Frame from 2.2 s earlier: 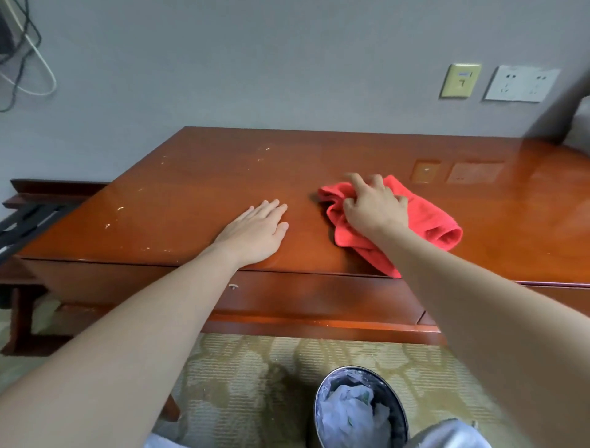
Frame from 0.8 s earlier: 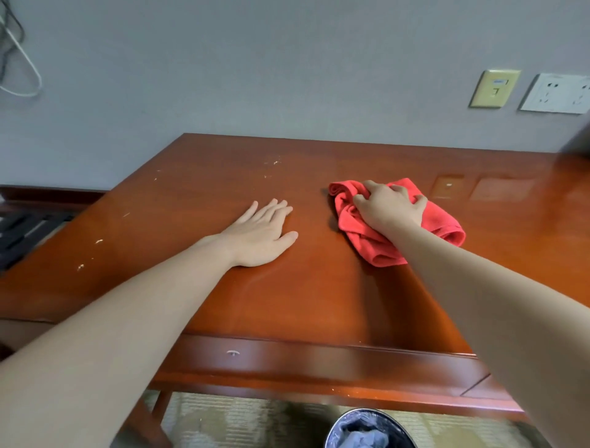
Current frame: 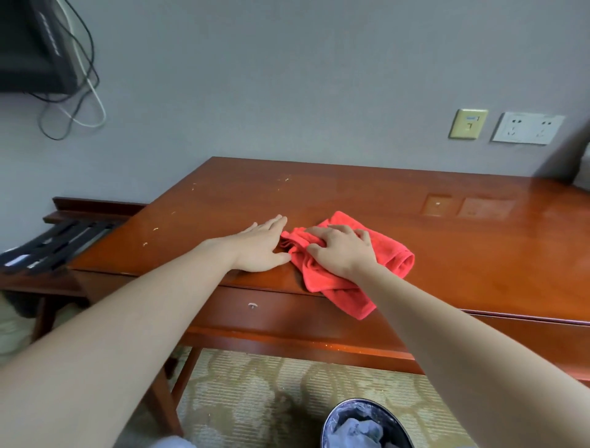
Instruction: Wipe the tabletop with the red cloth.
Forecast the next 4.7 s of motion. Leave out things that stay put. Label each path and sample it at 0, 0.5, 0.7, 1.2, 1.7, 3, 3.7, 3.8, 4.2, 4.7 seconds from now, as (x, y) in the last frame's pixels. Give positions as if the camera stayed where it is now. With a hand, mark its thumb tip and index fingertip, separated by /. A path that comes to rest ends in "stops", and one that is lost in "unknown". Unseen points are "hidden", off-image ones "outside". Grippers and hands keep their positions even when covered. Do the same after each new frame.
red cloth: (350, 261) (345, 269) (345, 268) (341, 222) (333, 184) (326, 174) (303, 168) (305, 166) (298, 168) (299, 167)
left hand: (292, 253)/(286, 216) (328, 260)/(324, 234) (334, 261)/(321, 231) (328, 210)/(323, 195) (323, 174)/(320, 166) (277, 169)/(266, 155) (266, 181)/(255, 169) (266, 183)/(255, 169) stops
right hand: (308, 242)/(301, 228) (337, 251)/(333, 230) (338, 249)/(333, 229) (334, 206)/(331, 195) (330, 171)/(329, 165) (302, 170)/(304, 162) (279, 170)/(278, 165) (284, 170)/(280, 165) (278, 172)/(274, 166) (279, 169)/(276, 163)

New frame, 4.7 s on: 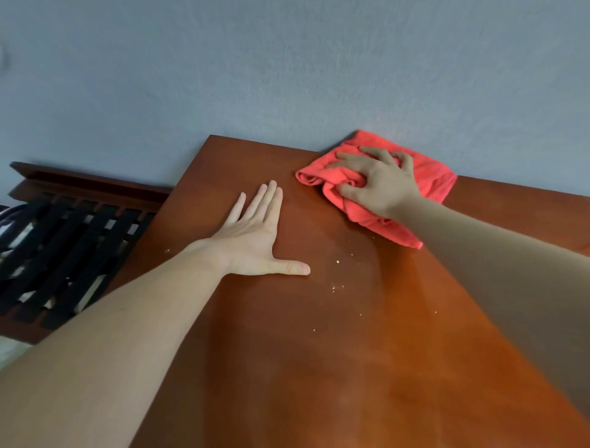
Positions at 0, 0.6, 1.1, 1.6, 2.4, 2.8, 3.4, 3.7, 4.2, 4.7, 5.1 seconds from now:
red cloth: (379, 186) (355, 216) (356, 250) (361, 275) (364, 311) (378, 436) outside outside outside (427, 438) (409, 267)
left hand: (309, 271)/(282, 188) (309, 273)/(277, 200) (305, 325)/(271, 229) (274, 325)/(260, 247) (293, 406)/(263, 277) outside/(256, 332) outside outside outside outside/(421, 372) (406, 259)/(398, 222)
right hand: (336, 187)/(330, 164) (297, 215)/(298, 192) (310, 263)/(295, 233) (339, 302)/(306, 275) (319, 318)/(296, 297) (328, 447)/(294, 404) outside outside outside (446, 443)/(459, 373) (420, 258)/(425, 223)

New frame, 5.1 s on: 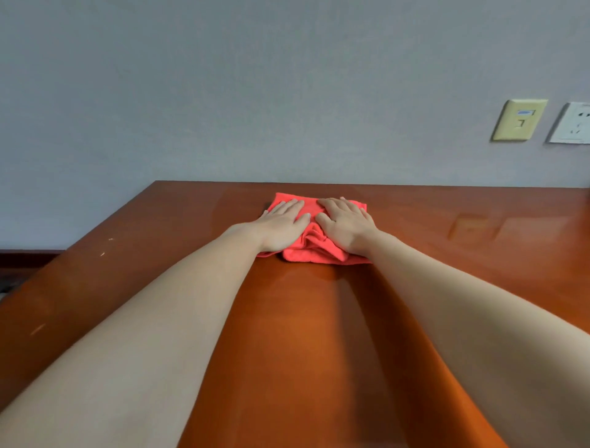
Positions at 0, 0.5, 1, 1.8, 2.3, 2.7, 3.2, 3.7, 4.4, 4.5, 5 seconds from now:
red cloth: (315, 230) (305, 237) (295, 400) outside outside (46, 348) (141, 239) (171, 200) (200, 199) (202, 202) (200, 238)
left hand: (307, 214)/(301, 201) (298, 224)/(292, 210) (282, 400)/(270, 329) outside outside outside/(26, 286) (121, 219)/(128, 203) (160, 188)/(163, 176) (185, 189)/(189, 176) (187, 192)/(191, 178) (178, 226)/(183, 205)
right hand: (317, 213)/(319, 199) (308, 223)/(309, 208) (304, 380)/(295, 319) outside outside (27, 318)/(62, 275) (141, 213)/(154, 196) (165, 174)/(184, 173) (207, 183)/(208, 171) (208, 185)/(208, 173) (209, 217)/(205, 203)

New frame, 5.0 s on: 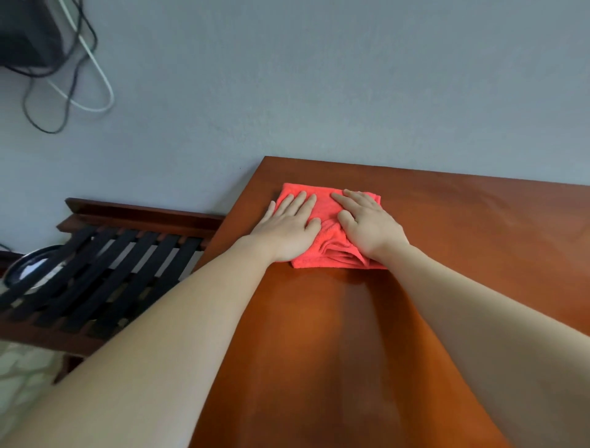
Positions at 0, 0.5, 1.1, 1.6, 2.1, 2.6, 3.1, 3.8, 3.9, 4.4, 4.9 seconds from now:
red cloth: (330, 227) (336, 370) outside outside outside outside outside outside outside outside outside
left hand: (316, 216)/(313, 192) (316, 365)/(318, 309) outside outside outside outside outside outside outside outside outside
right hand: (342, 208)/(332, 191) (360, 346)/(342, 301) outside/(274, 426) outside outside outside outside outside outside outside outside

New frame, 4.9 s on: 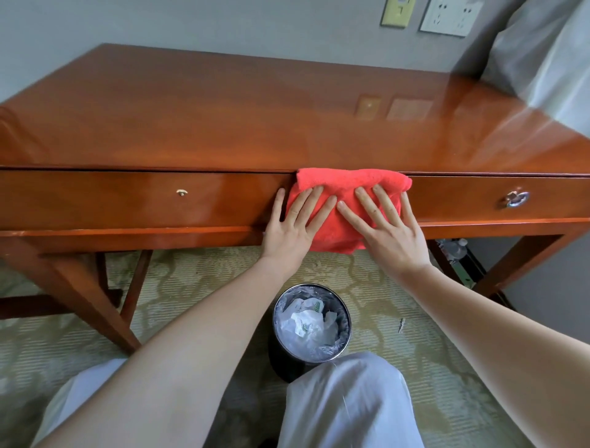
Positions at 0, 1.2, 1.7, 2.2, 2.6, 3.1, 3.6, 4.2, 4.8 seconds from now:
red cloth: (344, 207) (44, 221) outside outside (174, 186) (277, 183) (295, 129) (284, 83) (249, 69)
left hand: (305, 235)/(325, 191) (12, 260)/outside (19, 272)/outside (33, 237)/outside (153, 199)/(148, 141) (268, 154)/(273, 133) (290, 109)/(292, 92) (279, 68)/(281, 57) (243, 57)/(246, 46)
right hand: (364, 235)/(343, 200) (57, 252)/(1, 216) outside (11, 191)/outside (210, 180)/(154, 143) (277, 167)/(282, 133) (300, 109)/(303, 93) (288, 66)/(288, 57) (253, 55)/(256, 46)

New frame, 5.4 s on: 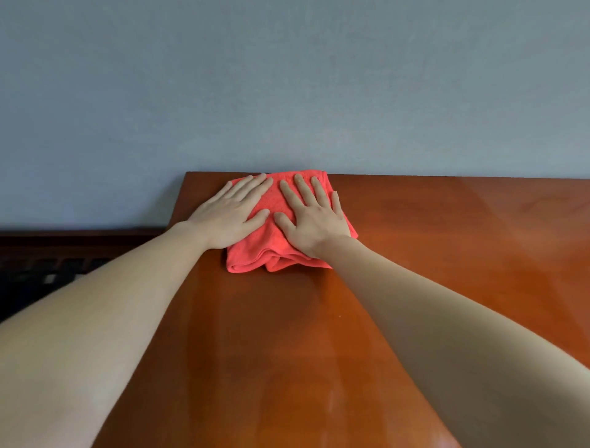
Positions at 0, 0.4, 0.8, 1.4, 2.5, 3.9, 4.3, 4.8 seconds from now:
red cloth: (284, 222) (239, 254) (338, 304) (516, 318) (514, 219) outside outside outside
left hand: (265, 210)/(270, 177) (218, 247)/(218, 209) (327, 293)/(319, 251) (519, 301)/(499, 256) (522, 209)/(512, 181) outside outside outside
right hand: (277, 210)/(283, 179) (233, 247)/(234, 212) (348, 297)/(340, 254) (541, 307)/(527, 265) (534, 209)/(525, 186) outside outside outside

